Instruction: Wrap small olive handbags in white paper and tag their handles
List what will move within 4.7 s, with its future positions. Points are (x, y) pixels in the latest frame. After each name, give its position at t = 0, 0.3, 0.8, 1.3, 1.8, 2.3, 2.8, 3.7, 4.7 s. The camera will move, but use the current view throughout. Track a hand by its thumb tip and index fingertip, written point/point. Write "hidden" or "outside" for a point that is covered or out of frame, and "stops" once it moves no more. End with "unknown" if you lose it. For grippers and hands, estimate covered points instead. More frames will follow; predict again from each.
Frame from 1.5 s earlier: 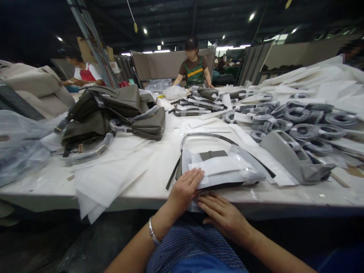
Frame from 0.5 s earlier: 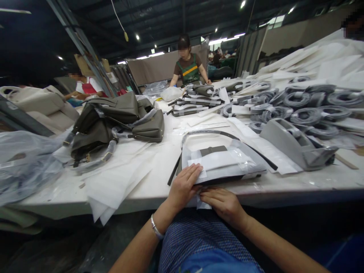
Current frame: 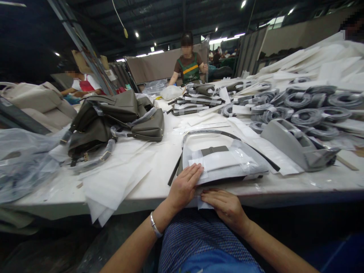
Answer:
left hand: (195, 182)/(204, 168) (190, 181)/(205, 168) (196, 180)/(205, 170) (193, 183)/(202, 174) (194, 184)/(202, 177) (196, 184)/(202, 177) (194, 181)/(198, 176) (191, 180)/(200, 172) (193, 180)/(200, 171)
right hand: (213, 201)/(201, 199) (213, 205)/(201, 204) (211, 199)/(201, 196) (212, 185)/(201, 184) (212, 205)/(201, 206) (203, 173)/(200, 175) (200, 167)/(202, 167) (278, 141)/(275, 136) (359, 132)/(351, 143)

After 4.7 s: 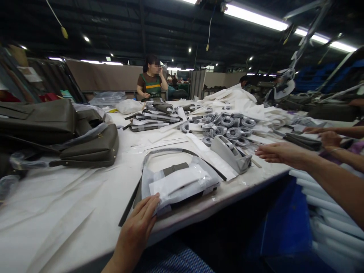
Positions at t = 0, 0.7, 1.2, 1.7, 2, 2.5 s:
olive handbag wrapped in white paper: (180, 182) (179, 184) (178, 183) (176, 192) (175, 191) (178, 186)
right hand: (257, 145)/(255, 153) (254, 169)/(254, 170) (209, 205)/(205, 206) (162, 200)/(166, 197) (160, 201)/(162, 193) (159, 200)/(162, 185)

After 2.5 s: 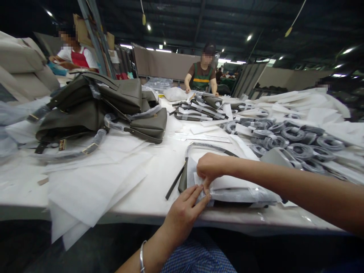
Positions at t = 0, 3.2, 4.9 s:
olive handbag wrapped in white paper: (229, 187) (222, 165) (227, 162)
right hand: (204, 192)/(206, 179) (250, 170)/(257, 163) (328, 173)/(328, 174)

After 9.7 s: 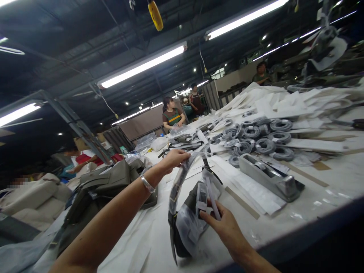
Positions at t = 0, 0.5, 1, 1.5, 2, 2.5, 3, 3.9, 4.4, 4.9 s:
olive handbag wrapped in white paper: (193, 212) (192, 213) (189, 214) (184, 223) (188, 216) (188, 218) (188, 218) (190, 218) (191, 215) (188, 219)
coiled strap in plastic wrap: (202, 199) (203, 200) (195, 194) (176, 179) (174, 182) (174, 180) (173, 188) (175, 193) stops
brown and white paper strip: (213, 199) (212, 202) (204, 193) (184, 178) (182, 180) (183, 179) (192, 180) (178, 189) (177, 188) (174, 186)
left hand: (194, 154)/(189, 161) (198, 157)/(195, 163) (173, 169)/(177, 175) (174, 178)/(176, 172) (174, 178)/(177, 187) (174, 182)/(181, 181) (168, 182)/(176, 182) (175, 189)/(180, 184) (176, 190)/(178, 186) (173, 187)/(161, 169)
right hand: (200, 211)/(199, 200) (200, 213)/(200, 202) (193, 202)/(192, 193) (172, 188)/(173, 178) (173, 186)/(172, 178) (174, 185)/(172, 179) (195, 185)/(187, 190) (177, 189)/(178, 197) (176, 186)/(175, 195) (185, 183)/(178, 191)

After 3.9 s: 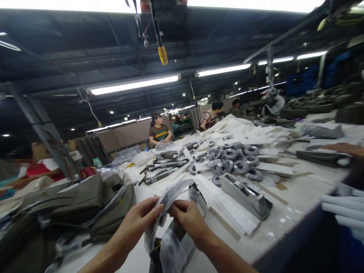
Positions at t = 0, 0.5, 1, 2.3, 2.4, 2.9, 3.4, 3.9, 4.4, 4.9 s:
olive handbag wrapped in white paper: (177, 241) (178, 238) (174, 243) (172, 247) (172, 247) (178, 246) (179, 238) (186, 221) stops
brown and white paper strip: (168, 206) (168, 204) (164, 203) (160, 204) (162, 204) (166, 205) (165, 205) stops
left hand: (166, 205)/(170, 201) (166, 207)/(167, 203) (164, 203)/(150, 184) (161, 205)/(165, 206) (159, 208)/(163, 202) (160, 224)/(165, 198) (167, 208)/(165, 201) (165, 206)/(161, 201) unknown
right hand: (168, 205)/(167, 216) (168, 202)/(164, 212) (177, 198)/(169, 208) (164, 211)/(166, 217) (163, 209)/(166, 218) (166, 210)/(166, 219) (169, 207)/(163, 209) (243, 182)/(243, 183) (252, 186)/(256, 193) (265, 201)/(267, 206)

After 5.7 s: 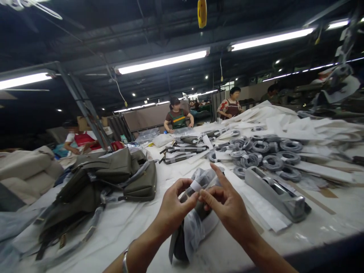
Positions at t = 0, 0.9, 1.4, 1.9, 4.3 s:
olive handbag wrapped in white paper: (196, 226) (194, 229) (196, 217) (200, 214) (199, 208)
coiled strap in plastic wrap: (198, 190) (198, 192) (187, 193) (194, 188) (194, 187)
brown and white paper strip: (196, 187) (197, 189) (190, 183) (193, 178) (191, 178)
small brown tag: (327, 193) (327, 193) (327, 193) (327, 193) (307, 177)
left hand: (199, 193)/(196, 185) (200, 197)/(196, 189) (175, 188)/(176, 178) (170, 223)/(178, 215) unknown
right hand: (203, 191)/(212, 165) (201, 190)/(217, 168) (211, 189)/(217, 169) (214, 219)/(217, 199) (309, 177)/(305, 174)

